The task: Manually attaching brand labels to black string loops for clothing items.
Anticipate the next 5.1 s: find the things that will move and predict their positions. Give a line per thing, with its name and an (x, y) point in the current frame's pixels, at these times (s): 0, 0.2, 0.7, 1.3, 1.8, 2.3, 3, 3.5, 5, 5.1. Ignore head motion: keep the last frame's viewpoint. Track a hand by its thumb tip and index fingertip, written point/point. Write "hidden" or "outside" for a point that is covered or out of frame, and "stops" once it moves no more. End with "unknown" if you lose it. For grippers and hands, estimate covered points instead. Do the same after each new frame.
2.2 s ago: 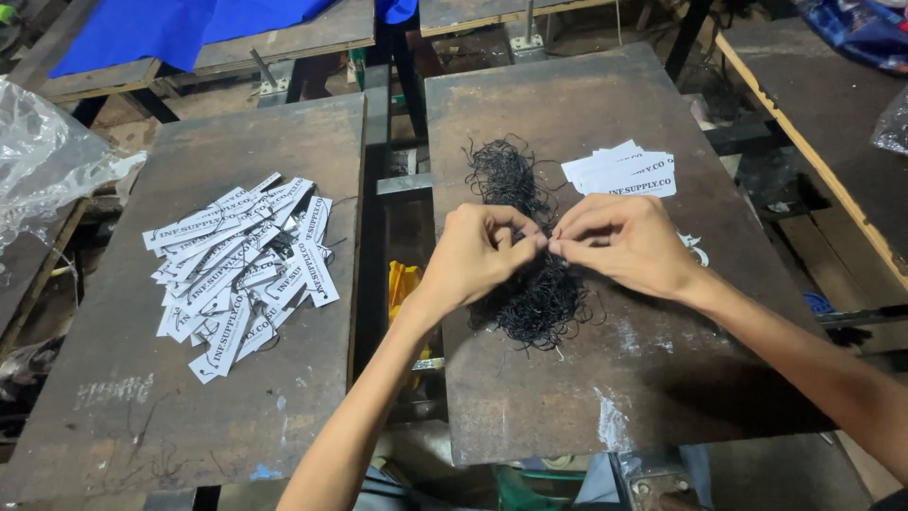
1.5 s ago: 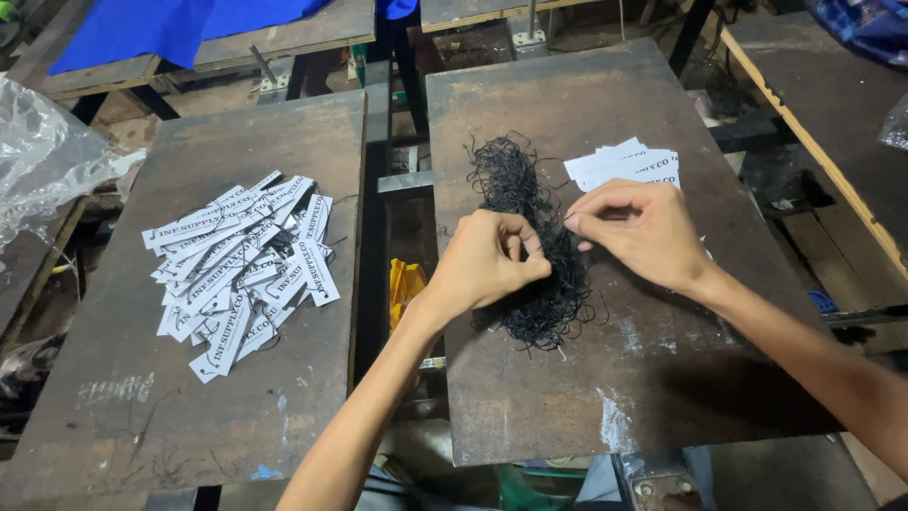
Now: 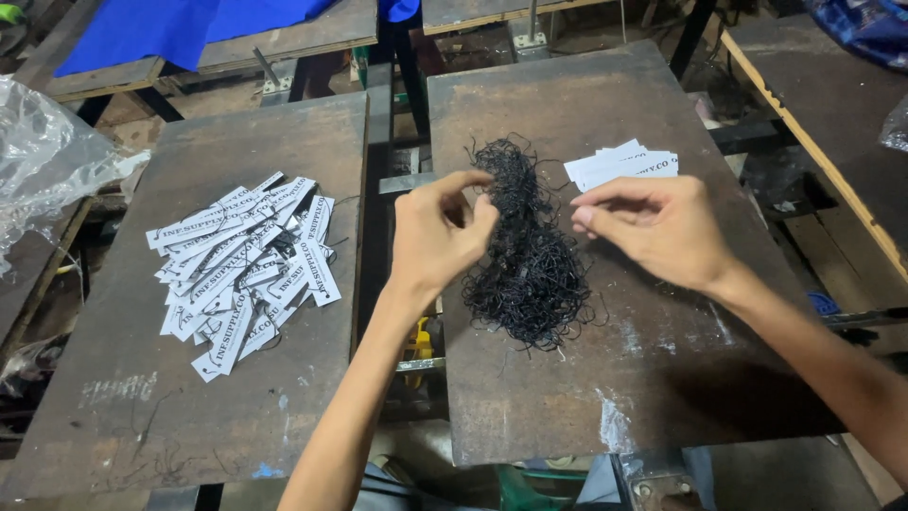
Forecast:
white printed brand label: (636, 186) (636, 186) (636, 186) (636, 186) (630, 192) (631, 189) (628, 180) (577, 232) (551, 209) (545, 205)
thin black string loop: (565, 220) (540, 223) (555, 238) (525, 211) (514, 204) (514, 204) (523, 214) (544, 232) (583, 170) (582, 163)
left hand: (487, 202)/(499, 187) (500, 210)/(514, 196) (546, 242)/(557, 224) (521, 208)/(526, 194) (510, 202)/(514, 189) (510, 200)/(514, 197) (521, 214)/(525, 210) (541, 233)/(551, 219) (512, 199)/(521, 194) (505, 195)/(518, 195)
right hand: (586, 217)/(575, 212) (571, 239)/(558, 230) (567, 239)/(564, 207) (626, 205)/(623, 193) (628, 199)/(627, 183) (641, 184)/(638, 181) (615, 186)/(613, 170) (570, 227)/(565, 210) (642, 149)/(641, 153) (654, 139)/(655, 141)

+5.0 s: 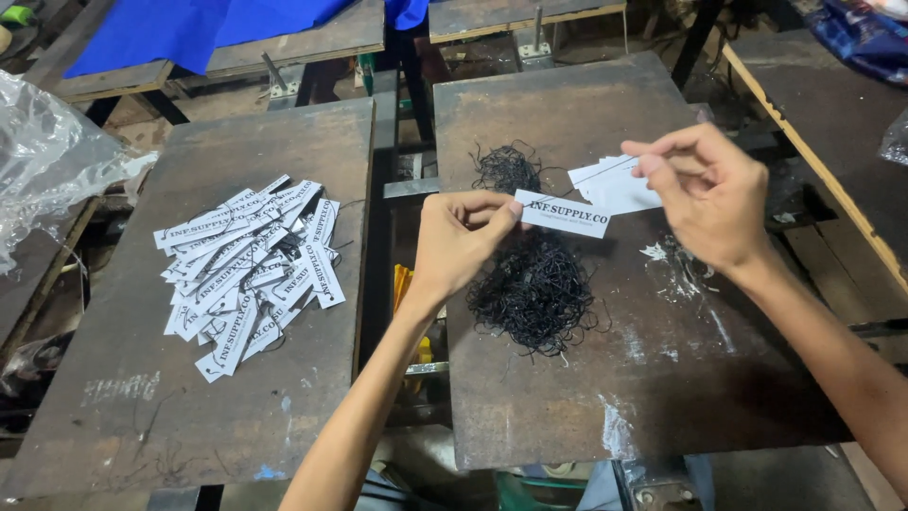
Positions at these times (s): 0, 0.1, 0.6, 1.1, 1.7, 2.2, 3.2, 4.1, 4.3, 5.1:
white printed brand label: (562, 214) (555, 211) (541, 196) (541, 178) (546, 221) (538, 198) (224, 202) (198, 229) stops
thin black string loop: (589, 177) (588, 171) (578, 177) (496, 192) (509, 210) (493, 189) (164, 200) hidden hidden hidden
left hand: (518, 205)/(528, 201) (511, 201)/(524, 202) (496, 203)/(492, 214) (493, 192)/(496, 195) (507, 206)/(512, 207) (491, 192)/(498, 187) (179, 200)/(180, 203) (294, 158)/(298, 174) (329, 161)/(339, 188) (386, 167)/(396, 184)
right hand: (647, 158)/(646, 163) (659, 149)/(660, 150) (675, 128)/(678, 133) (631, 170)/(632, 166) (615, 204)/(610, 198) (589, 223)/(587, 220) (620, 178)/(620, 165) (629, 208)/(631, 187) (643, 192)/(641, 189) (634, 182)/(628, 172)

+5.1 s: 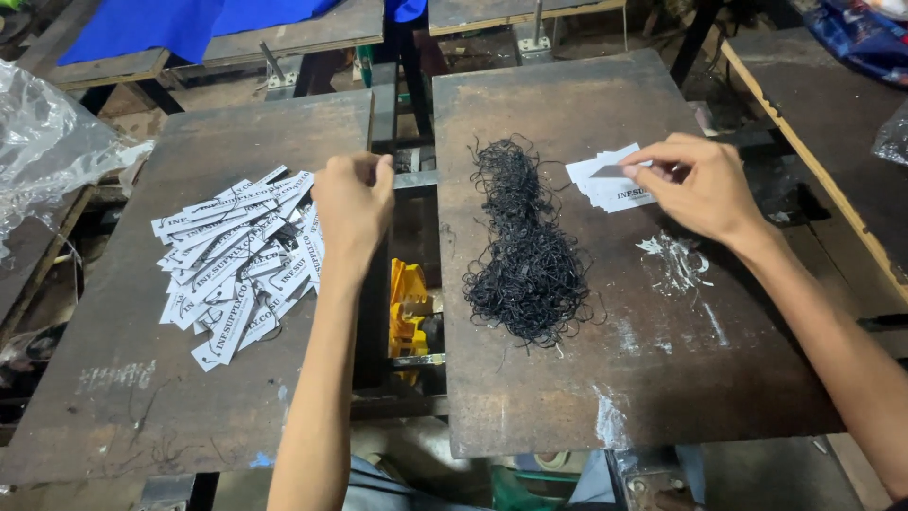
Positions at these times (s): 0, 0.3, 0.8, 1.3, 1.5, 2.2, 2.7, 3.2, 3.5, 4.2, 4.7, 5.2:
white printed brand label: (621, 170) (586, 202) (577, 199) (532, 217) (487, 190) (473, 188) (471, 191) (522, 291) (515, 300) (540, 292) (523, 304) (497, 236)
thin black string loop: hidden hidden hidden hidden hidden (595, 297) (605, 296) (598, 220) (602, 209) (609, 228) (604, 205) (588, 178)
left hand: (385, 157)/(395, 175) (415, 163)/(423, 169) (493, 192)/(498, 188) (519, 203)/(520, 191) (474, 170)/(474, 165) (454, 162)/(456, 161) (455, 163)/(456, 160) (528, 271)/(535, 264) (538, 280)/(524, 287) (549, 278)/(550, 272) (545, 274)/(549, 273) (511, 211)/(510, 224)
right hand: (632, 177)/(626, 167) (606, 206)/(589, 196) (596, 211)/(581, 200) (565, 245)/(562, 230) (600, 271)/(595, 272) (605, 293)/(623, 304) (619, 305)/(625, 310) (621, 209)/(600, 215) (656, 163)/(642, 173) (640, 185)/(641, 155) (631, 159)/(633, 146) (625, 168)/(612, 158)

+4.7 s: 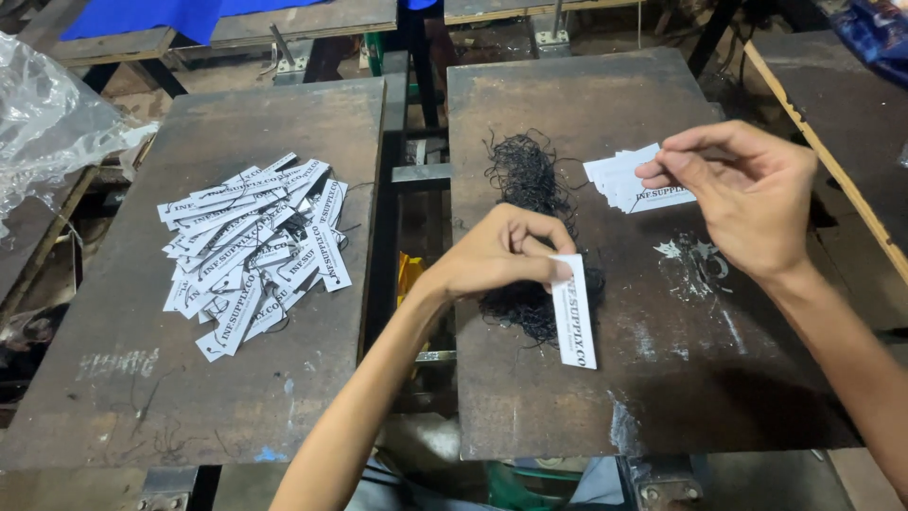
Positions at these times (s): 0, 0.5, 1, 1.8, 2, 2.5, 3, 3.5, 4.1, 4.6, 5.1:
white printed brand label: (573, 311) (542, 236) (570, 256) (578, 267) (578, 267) (588, 255) (586, 237) (569, 196) (581, 188) (571, 215) (582, 203)
thin black string loop: (631, 206) (615, 177) (595, 238) (580, 231) (579, 230) (565, 221) (564, 210) (528, 181) (518, 163) (478, 163) (527, 189)
left hand: (569, 275)/(572, 274) (535, 208)/(533, 222) (563, 233)/(569, 226) (583, 243)/(582, 221) (581, 241)/(581, 220) (566, 227)/(566, 215) (569, 208)/(568, 191) (539, 176)/(523, 158) (490, 150)/(483, 140) (411, 113)/(405, 110) (513, 183)/(509, 175)
right hand: (663, 159)/(666, 146) (655, 169)/(642, 158) (593, 226)/(593, 206) (584, 231)/(561, 226) (586, 234)/(560, 228) (570, 247)/(558, 218) (578, 240)/(569, 206) (591, 224)/(602, 206) (616, 195)/(621, 175) (607, 212)/(600, 195) (622, 201)/(613, 185)

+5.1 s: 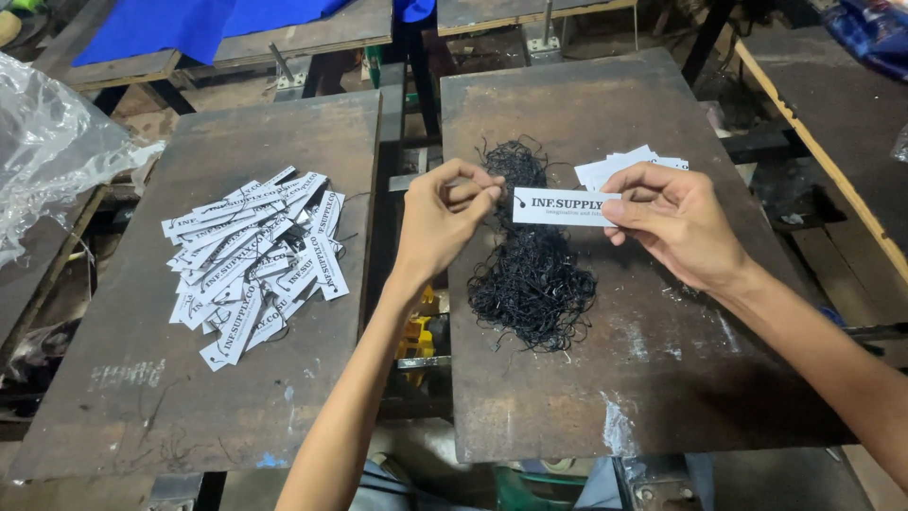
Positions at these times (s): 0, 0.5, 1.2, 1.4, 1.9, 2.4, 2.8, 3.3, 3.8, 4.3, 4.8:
white printed brand label: (567, 207) (564, 217) (570, 193) (577, 179) (560, 210) (538, 260) (565, 186) (554, 205) (382, 160) (191, 212) (193, 215)
thin black string loop: (512, 196) (517, 224) (525, 187) (532, 170) (521, 204) (506, 233) (540, 174) (521, 198) hidden hidden hidden
left hand: (498, 190)/(495, 183) (467, 162)/(469, 161) (519, 199)/(521, 191) (514, 190)/(514, 188) (526, 204)/(527, 197) (517, 199)/(518, 188) (547, 230)/(549, 212) (528, 214)/(527, 195) (363, 169)/(357, 165) (175, 246)/(131, 239) (207, 182)/(199, 173)
right hand: (606, 204)/(597, 189) (600, 212)/(597, 198) (609, 199)/(607, 188) (608, 189)/(618, 180) (592, 213)/(593, 200) (572, 242)/(567, 231) (598, 201)/(606, 190) (586, 212)/(590, 194) (607, 193)/(607, 175) (613, 200)/(609, 187) (597, 245)/(588, 247)

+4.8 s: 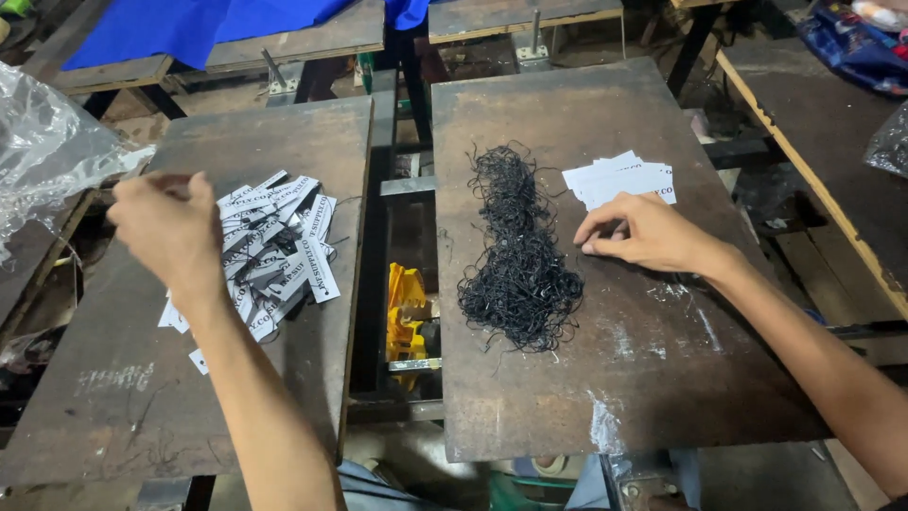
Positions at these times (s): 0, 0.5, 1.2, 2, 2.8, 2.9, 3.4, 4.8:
thin black string loop: hidden (578, 258) (587, 266) (566, 232) (560, 208) (557, 200) (572, 195) (501, 201)
left hand: (199, 186)/(191, 177) (373, 164)/(376, 165) (564, 271)/(585, 258) (516, 241)/(537, 220) (515, 217)/(526, 206) (499, 196)/(509, 194) (477, 219)/(479, 191) (498, 199)/(498, 184)
right hand: (585, 247)/(576, 249) (585, 255)/(583, 261) (592, 275)/(601, 273) (589, 230)/(585, 229) (598, 217)/(597, 199) (597, 212)/(593, 195) (611, 193)/(600, 177) (621, 212)/(618, 199)

